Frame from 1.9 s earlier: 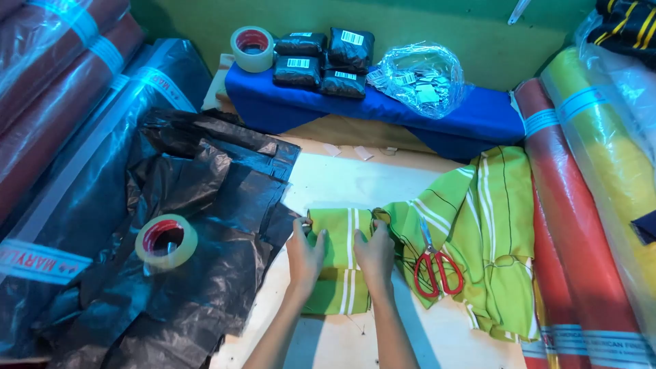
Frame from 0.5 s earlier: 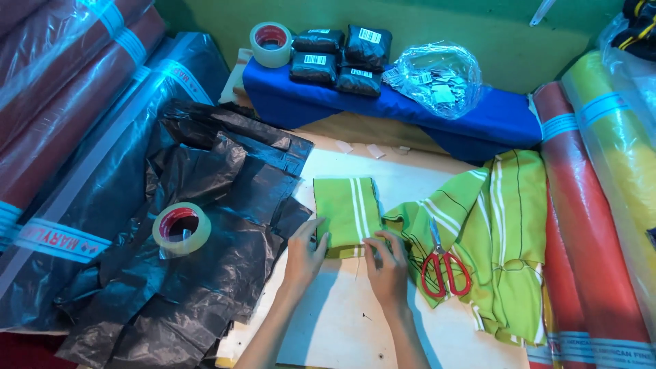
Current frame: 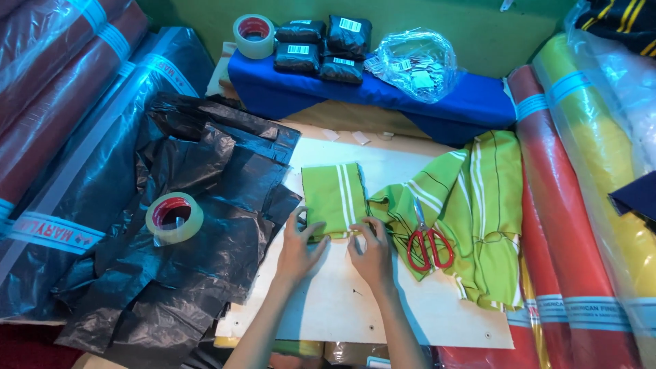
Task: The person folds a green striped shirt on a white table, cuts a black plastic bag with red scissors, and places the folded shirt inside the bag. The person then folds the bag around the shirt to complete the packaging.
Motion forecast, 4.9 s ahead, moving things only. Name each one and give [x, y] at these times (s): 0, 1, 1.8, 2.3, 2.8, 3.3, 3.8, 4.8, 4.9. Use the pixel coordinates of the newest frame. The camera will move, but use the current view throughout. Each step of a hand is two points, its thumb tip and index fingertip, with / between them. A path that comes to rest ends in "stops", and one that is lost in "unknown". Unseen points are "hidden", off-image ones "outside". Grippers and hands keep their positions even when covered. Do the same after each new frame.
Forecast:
left hand: [327, 239]/[324, 225] [323, 228]/[320, 230] [325, 233]/[324, 234] [324, 231]/[321, 234] [321, 238]/[324, 228] [318, 238]/[321, 238] [324, 247]/[326, 241] [319, 240]/[323, 232] [313, 241]/[324, 232]

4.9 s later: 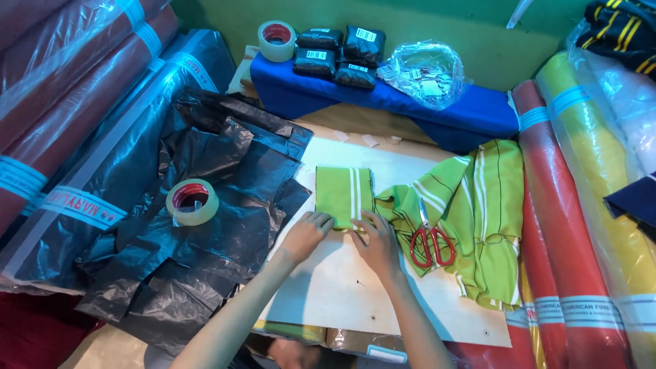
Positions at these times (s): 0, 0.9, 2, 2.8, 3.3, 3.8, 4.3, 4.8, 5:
folded green striped shirt: [343, 198] [346, 225] [344, 222] [339, 231] [341, 233] [344, 237] [341, 242] [341, 243] [344, 248]
left hand: [320, 231]/[330, 222] [334, 229]/[325, 220] [335, 237]/[342, 218] [339, 234]/[330, 217] [336, 232]/[326, 222] [341, 237]/[339, 221] [333, 239]/[336, 224] [331, 241]/[336, 225] [327, 244]/[333, 235]
right hand: [351, 231]/[353, 222] [367, 232]/[366, 230] [363, 213]/[366, 204] [358, 230]/[362, 244] [354, 232]/[363, 221] [355, 234]/[357, 217] [355, 238]/[358, 226] [348, 246]/[359, 225] [361, 240]/[356, 233]

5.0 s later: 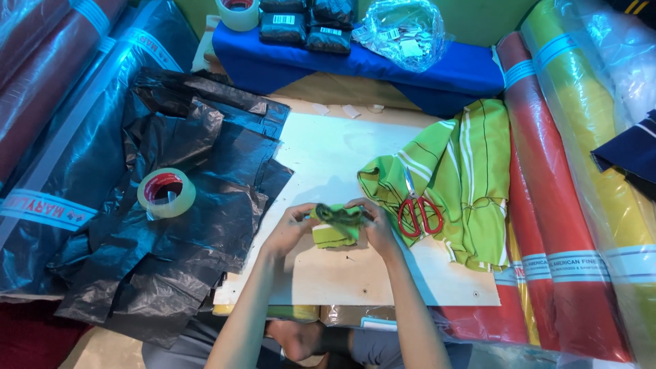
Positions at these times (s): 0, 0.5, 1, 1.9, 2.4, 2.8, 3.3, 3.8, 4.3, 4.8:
folded green striped shirt: [336, 223] [339, 219] [338, 215] [337, 220] [340, 222] [336, 219] [336, 220] [335, 218] [341, 206] [338, 206]
left hand: [320, 220]/[325, 212] [326, 214]/[332, 203] [322, 209]/[324, 193] [323, 210]/[327, 204] [319, 209]/[324, 215] [322, 223]/[318, 190] [335, 210]/[323, 184] [323, 229]/[329, 201] [328, 216]/[339, 186] [327, 219]/[340, 191]
right hand: [353, 214]/[348, 207] [358, 204]/[350, 199] [354, 205]/[349, 198] [352, 207]/[345, 203] [355, 209]/[347, 209] [356, 207]/[342, 208] [349, 218]/[346, 206] [348, 222]/[343, 207] [351, 203]/[347, 183] [348, 190]/[343, 176]

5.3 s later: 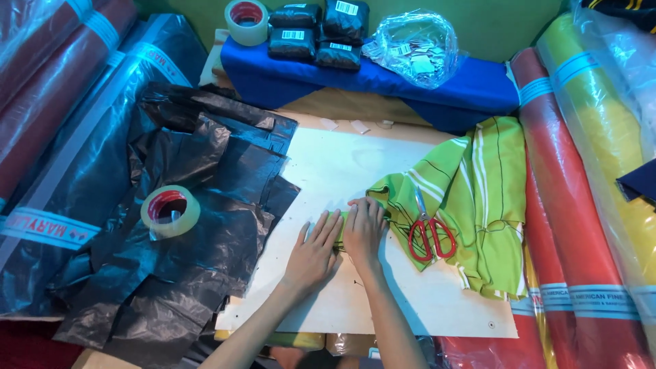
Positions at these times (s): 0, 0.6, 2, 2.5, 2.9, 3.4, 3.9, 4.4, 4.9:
folded green striped shirt: [343, 231] [341, 234] [359, 237] stops
clear tape roll with red core: [170, 210] [170, 210] [174, 213] [177, 207] [215, 178] [287, 175] [310, 156] [310, 159] [309, 162]
left hand: [333, 250]/[343, 217] [338, 246]/[339, 230] [203, 265]/[173, 244] [197, 251]/[165, 232] [222, 240]/[205, 229] [276, 226]/[260, 205] [300, 207]/[293, 180] [308, 197]/[300, 166] [406, 239]/[405, 220]
right hand: [355, 204]/[347, 206] [357, 223]/[347, 216] [187, 234]/[176, 216] [180, 224]/[171, 217] [218, 195]/[210, 184] [287, 195]/[285, 185] [309, 180]/[307, 167] [316, 186]/[312, 170] [421, 237]/[421, 234]

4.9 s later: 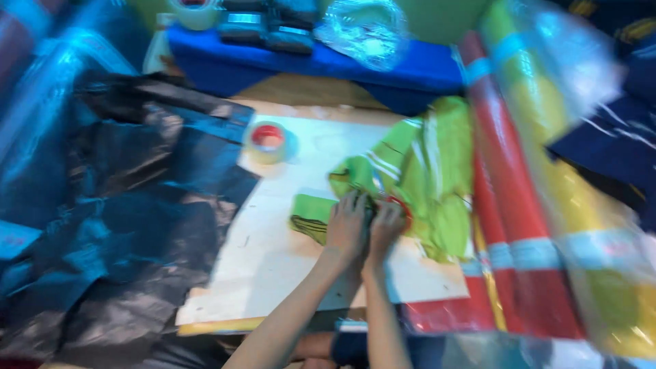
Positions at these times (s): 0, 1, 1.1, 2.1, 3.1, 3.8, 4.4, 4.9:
red-handled scissors: [387, 203] [393, 196] [395, 195] [213, 227] [255, 200] [297, 189] [322, 191] [344, 215]
black plastic bag: [128, 231] [128, 231] [128, 231] [158, 231] [187, 232] [213, 210] [197, 218] [196, 222]
left hand: [367, 215]/[366, 196] [390, 206]/[375, 191] [389, 199]/[373, 191] [202, 258]/[188, 237] [263, 283]/[253, 274] [281, 269]/[264, 253] [271, 265]/[252, 228] [316, 228]/[292, 204]
right hand: [382, 212]/[382, 210] [393, 208]/[397, 210] [393, 207]/[397, 207] [215, 235]/[232, 228] [248, 208]/[259, 202] [288, 195]/[302, 187] [314, 195]/[328, 191] [328, 222]/[351, 217]

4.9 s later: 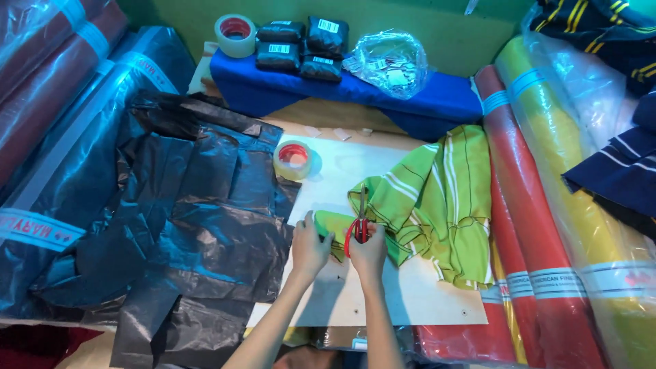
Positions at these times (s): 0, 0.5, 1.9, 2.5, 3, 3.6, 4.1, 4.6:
folded green striped shirt: [334, 232] [338, 168] [342, 143] stops
red-handled scissors: [361, 223] [355, 153] [352, 148] [281, 212] [287, 204] [322, 188] [312, 184] [333, 198]
black plastic bag: [215, 231] [215, 231] [215, 231] [223, 227] [227, 235] [267, 229] [260, 227] [258, 224]
left hand: [333, 237]/[310, 213] [345, 188]/[331, 169] [344, 175]/[343, 147] [265, 255]/[245, 232] [244, 238]/[238, 222] [299, 249]/[275, 209] [271, 238]/[261, 196] [268, 222]/[269, 195]
right hand: [344, 231]/[366, 228] [352, 164]/[364, 155] [348, 150]/[355, 150] [273, 224]/[292, 216] [277, 216]/[290, 203] [312, 196]/[324, 189] [304, 188]/[316, 183] [325, 189]/[332, 197]

